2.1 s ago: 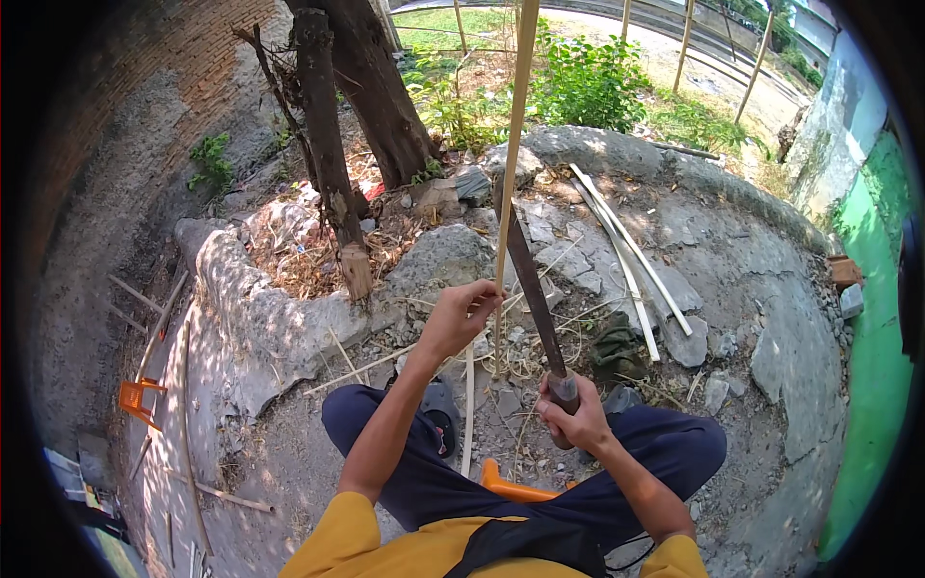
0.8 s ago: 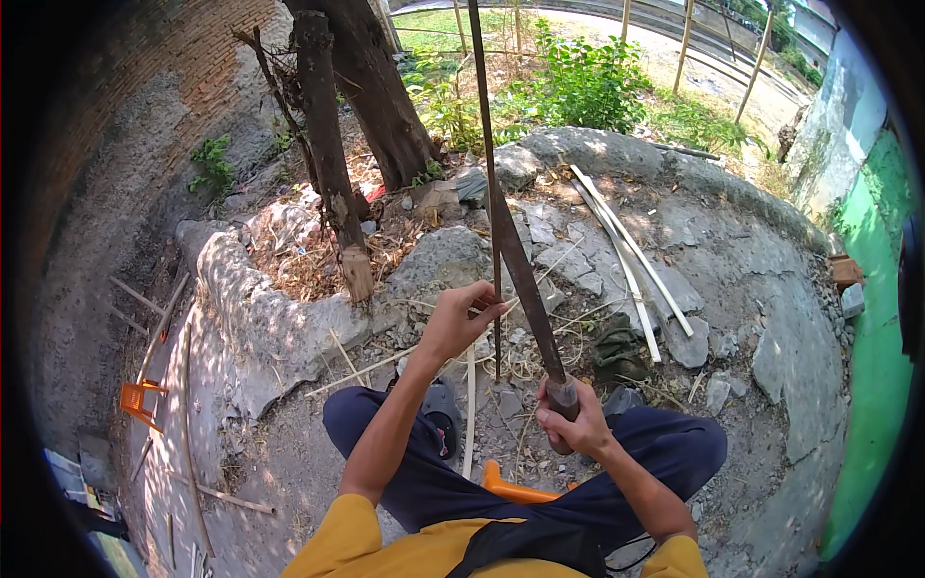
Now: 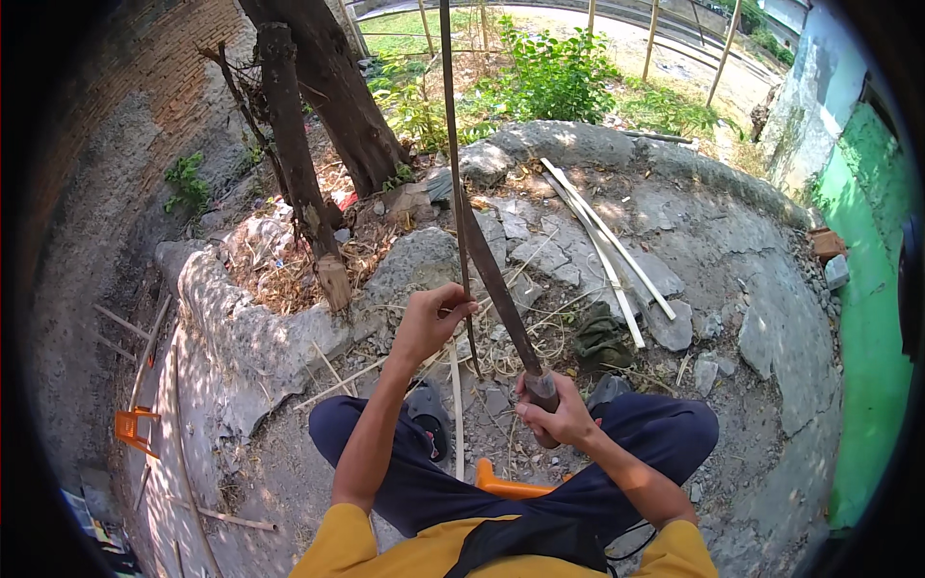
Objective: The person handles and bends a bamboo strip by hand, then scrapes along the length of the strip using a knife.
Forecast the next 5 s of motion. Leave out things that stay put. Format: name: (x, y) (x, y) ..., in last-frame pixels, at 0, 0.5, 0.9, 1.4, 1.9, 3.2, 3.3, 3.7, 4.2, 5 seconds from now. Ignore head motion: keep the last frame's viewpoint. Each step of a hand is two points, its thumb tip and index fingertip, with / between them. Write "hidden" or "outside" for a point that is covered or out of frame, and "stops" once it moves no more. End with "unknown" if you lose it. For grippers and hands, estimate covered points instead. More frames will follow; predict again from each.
long thin bamboo strip: (458, 210) (462, 209) (451, 212) (467, 214) (478, 216) (437, 266) (437, 266) (437, 266) (444, 251) (429, 248)
long knife with wooden handle: (509, 315) (512, 314) (502, 322) (499, 327) (498, 329) (509, 338) (513, 339) (550, 352) (551, 357) (557, 333)
left hand: (472, 301)/(466, 301) (466, 299)/(465, 285) (468, 297)/(457, 281) (467, 297)/(460, 283) (466, 301)/(463, 294) (430, 249)/(421, 249) (447, 258)/(431, 255) (498, 351)/(476, 358) (498, 353)/(483, 355) (507, 350)/(503, 352)
right hand: (519, 405)/(521, 388) (519, 404)/(523, 386) (513, 412)/(516, 394) (508, 413)/(511, 398) (507, 413)/(510, 398) (515, 403)/(518, 397) (518, 401)/(521, 396) (546, 398)/(549, 395) (548, 405)/(551, 402) (551, 380)/(557, 377)

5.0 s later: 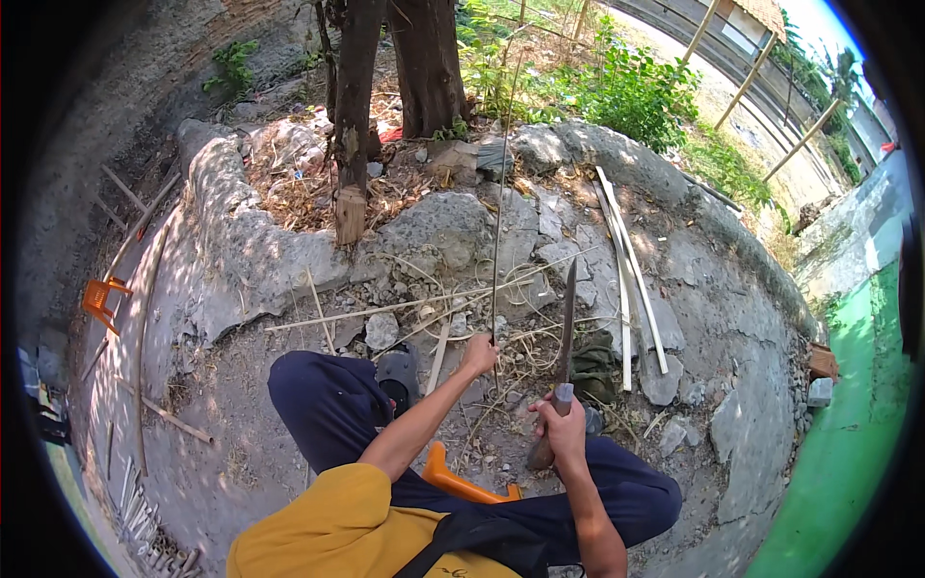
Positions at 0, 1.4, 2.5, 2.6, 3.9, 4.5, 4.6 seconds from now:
long thin bamboo strip: (497, 238) (657, 407) (487, 255) (478, 254) (326, 288) (289, 299) (287, 296)
long knife with wooden handle: (565, 354) (610, 325) (549, 331) (555, 327) (484, 329) (468, 323) (471, 322)
left hand: (501, 344)/(497, 345) (503, 426)/(522, 405) (492, 309)/(497, 304) (489, 308)/(496, 298) (408, 330)/(459, 333) (380, 327)/(442, 339) unknown
right hand: (542, 399)/(549, 397) (544, 388)/(563, 380) (509, 387)/(526, 381) (515, 388)/(530, 380) (501, 420)/(485, 422) (477, 411)/(470, 415) (477, 406)/(469, 411)

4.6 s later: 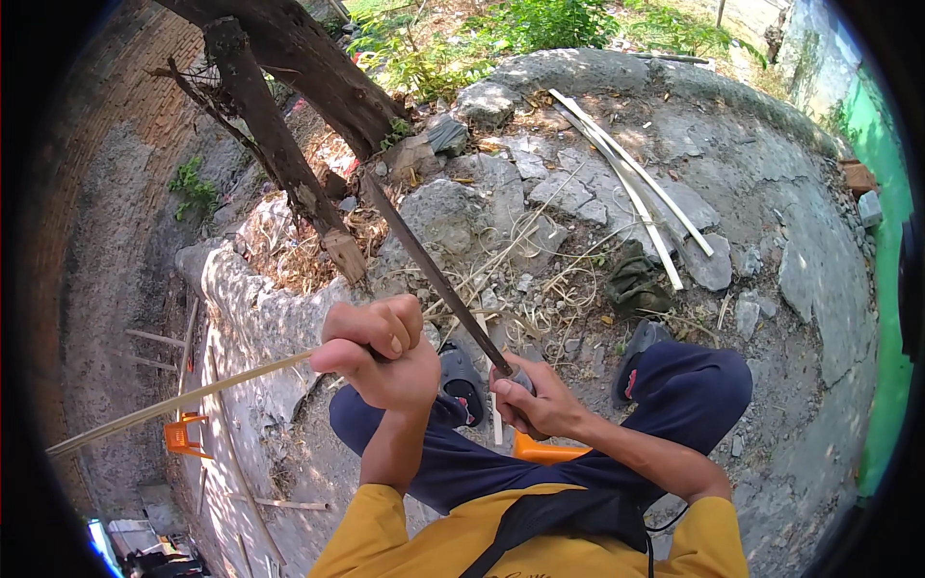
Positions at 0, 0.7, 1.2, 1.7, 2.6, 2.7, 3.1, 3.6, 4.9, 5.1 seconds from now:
long knife with wooden handle: (455, 303) (445, 303) (447, 299) (440, 294) (436, 296) (438, 296) (444, 290) (447, 291) (460, 303) (452, 294)
right hand: (495, 381)/(495, 388) (481, 373)/(483, 378) (476, 365)/(475, 372) (471, 365)/(466, 358) (471, 363)/(473, 371) (476, 363)/(475, 372) (481, 355)/(485, 367) (481, 352)/(485, 368) (486, 362)/(481, 356) (484, 364)/(477, 355)

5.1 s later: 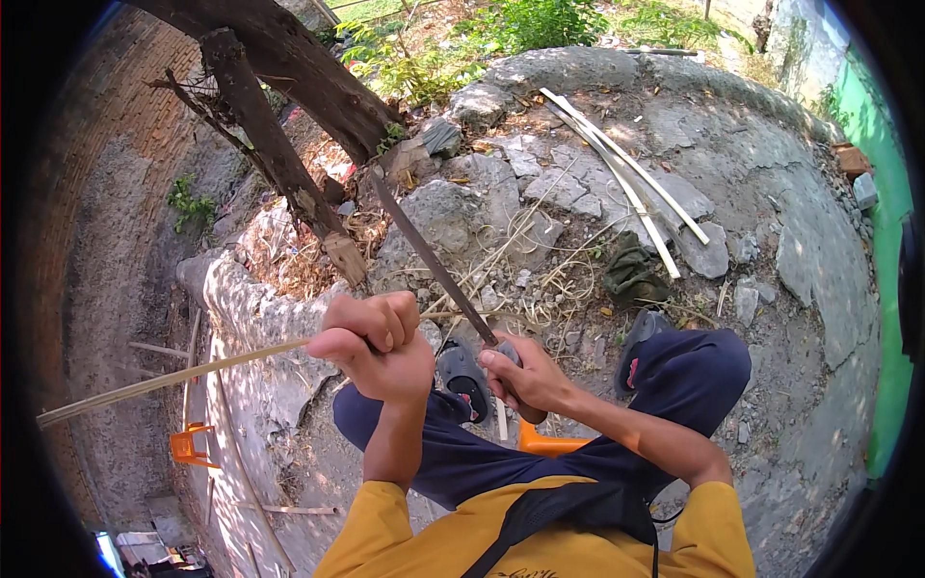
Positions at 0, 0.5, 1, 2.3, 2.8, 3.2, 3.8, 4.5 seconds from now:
long thin bamboo strip: (301, 342) (291, 332) (292, 313) (279, 307) (286, 310) (299, 322) stops
long knife with wooden handle: (451, 286) (449, 301) (470, 305) (465, 311) (474, 303) (477, 295) (472, 291) (461, 289)
left hand: (298, 343)/(370, 339) (291, 337)/(364, 334) (289, 322)/(358, 321) (279, 310)/(344, 312) (286, 312)/(353, 316) (295, 327)/(364, 323) (292, 334)/(366, 330) (298, 336)/(375, 335)
right hand: (484, 352)/(478, 346) (490, 363)/(494, 371) (500, 362)/(504, 371) (500, 366)/(504, 371) (499, 360)/(504, 368) (495, 359)/(501, 359) (498, 361)/(504, 355) (495, 369)/(495, 359)

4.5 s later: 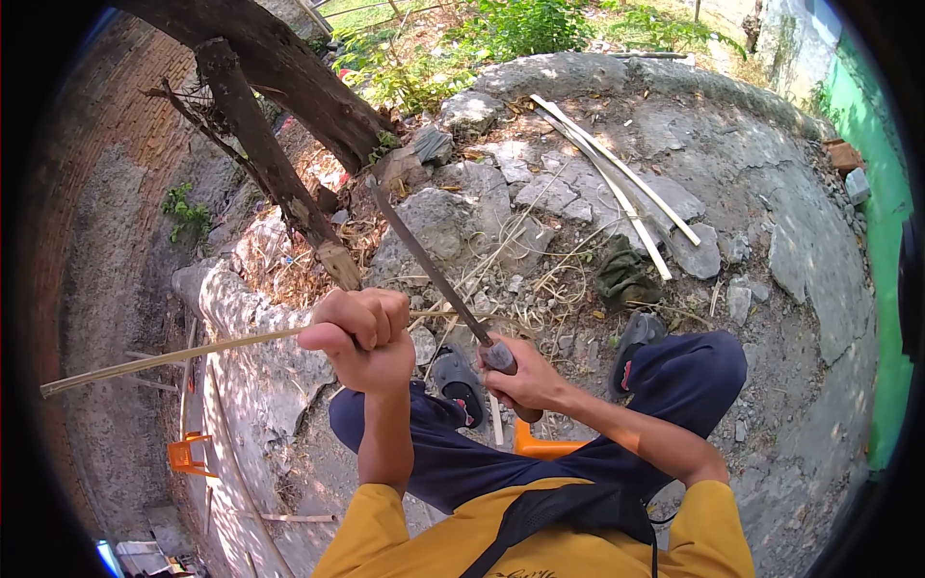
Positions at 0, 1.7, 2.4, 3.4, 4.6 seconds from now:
long thin bamboo strip: (293, 332) (291, 325) (288, 322) (292, 328) (416, 412)
long knife with wooden handle: (451, 295) (474, 300) (475, 302) (471, 301) (509, 353)
left hand: (291, 340)/(366, 340) (290, 333)/(360, 332) (287, 327)/(357, 332) (291, 337)/(361, 337) (413, 376)/(457, 396)
right hand: (486, 373)/(487, 363) (491, 364)/(495, 360) (493, 367)/(498, 363) (495, 368)/(501, 368) (543, 418)/(549, 409)

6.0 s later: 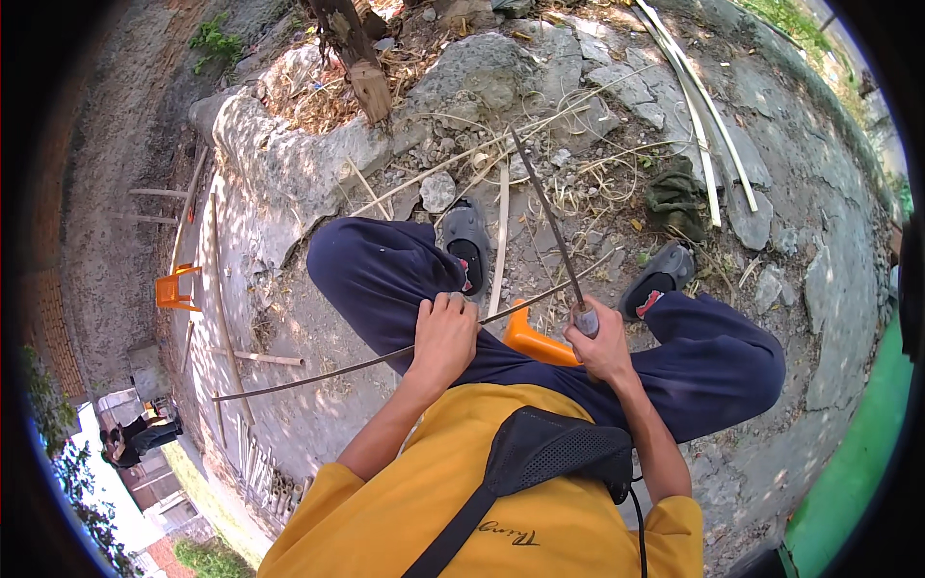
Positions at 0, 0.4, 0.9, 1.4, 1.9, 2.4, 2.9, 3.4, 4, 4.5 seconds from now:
long thin bamboo strip: (405, 351) (482, 295) (523, 285) (520, 309) (517, 320) (505, 311) (502, 314) (504, 305) (519, 308) (521, 303)
long knife with wooden handle: (559, 243) (564, 240) (541, 253) (532, 277) (571, 267) (536, 273) (507, 284) (510, 276) (487, 285) (486, 287)
left hand: (476, 319)/(469, 312) (464, 308)/(458, 303) (519, 286)/(528, 280) (520, 317)/(520, 309) (507, 339)/(511, 330) (501, 321)/(502, 316) (496, 319)/(495, 318) (496, 308)/(494, 315) (508, 319)/(515, 326) (511, 317)/(517, 323)
right hand: (570, 319)/(579, 318) (570, 317)/(578, 312) (567, 329)/(575, 314) (558, 336)/(563, 323) (570, 321)/(574, 312) (560, 332)/(565, 319) (546, 342)/(551, 326) (545, 339)/(550, 322) (539, 345)/(540, 326) (539, 337)/(544, 320)

